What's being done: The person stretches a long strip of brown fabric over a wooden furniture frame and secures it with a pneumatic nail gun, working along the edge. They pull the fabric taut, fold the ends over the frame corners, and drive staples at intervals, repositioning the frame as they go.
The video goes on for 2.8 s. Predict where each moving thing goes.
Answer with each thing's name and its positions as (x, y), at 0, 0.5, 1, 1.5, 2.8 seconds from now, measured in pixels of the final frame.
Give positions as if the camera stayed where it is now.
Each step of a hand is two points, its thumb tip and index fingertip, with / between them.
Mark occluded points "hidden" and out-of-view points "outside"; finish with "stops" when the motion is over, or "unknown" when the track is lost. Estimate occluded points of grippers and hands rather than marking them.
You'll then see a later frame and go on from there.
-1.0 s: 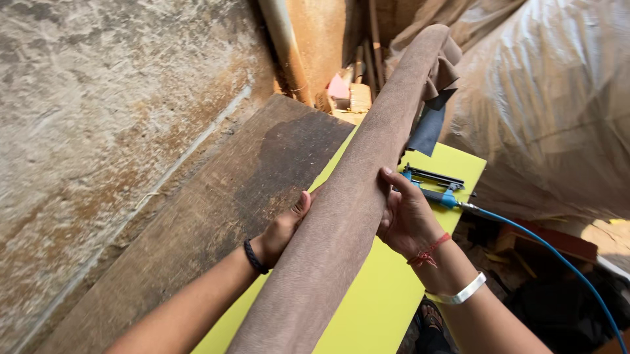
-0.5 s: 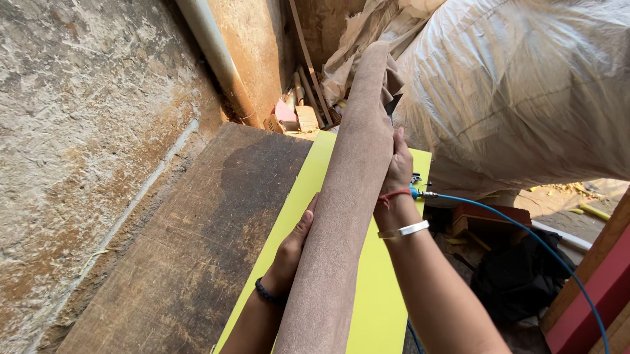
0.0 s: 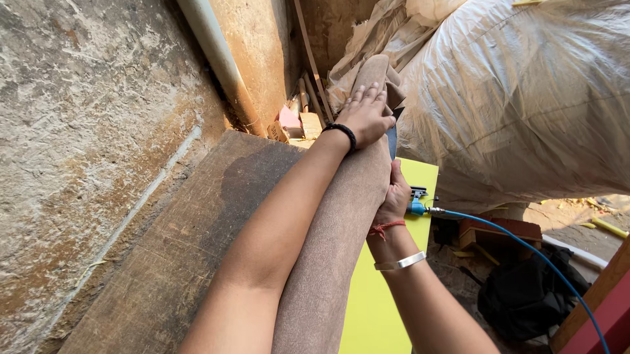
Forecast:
brown fabric-covered wooden frame: (343, 218) (353, 220) (338, 212) (311, 238) (295, 248)
blue pneumatic staple gun: (414, 202) (414, 202) (414, 202) (414, 202) (393, 176)
left hand: (390, 111)/(376, 86) (369, 222)/(346, 178) (386, 123)/(371, 94) (321, 193)/(306, 134) (295, 196)/(297, 130)
right hand: (398, 161)/(374, 150) (388, 168)/(364, 171) (371, 175)/(350, 183) (336, 165)/(324, 187) (359, 193)/(358, 187)

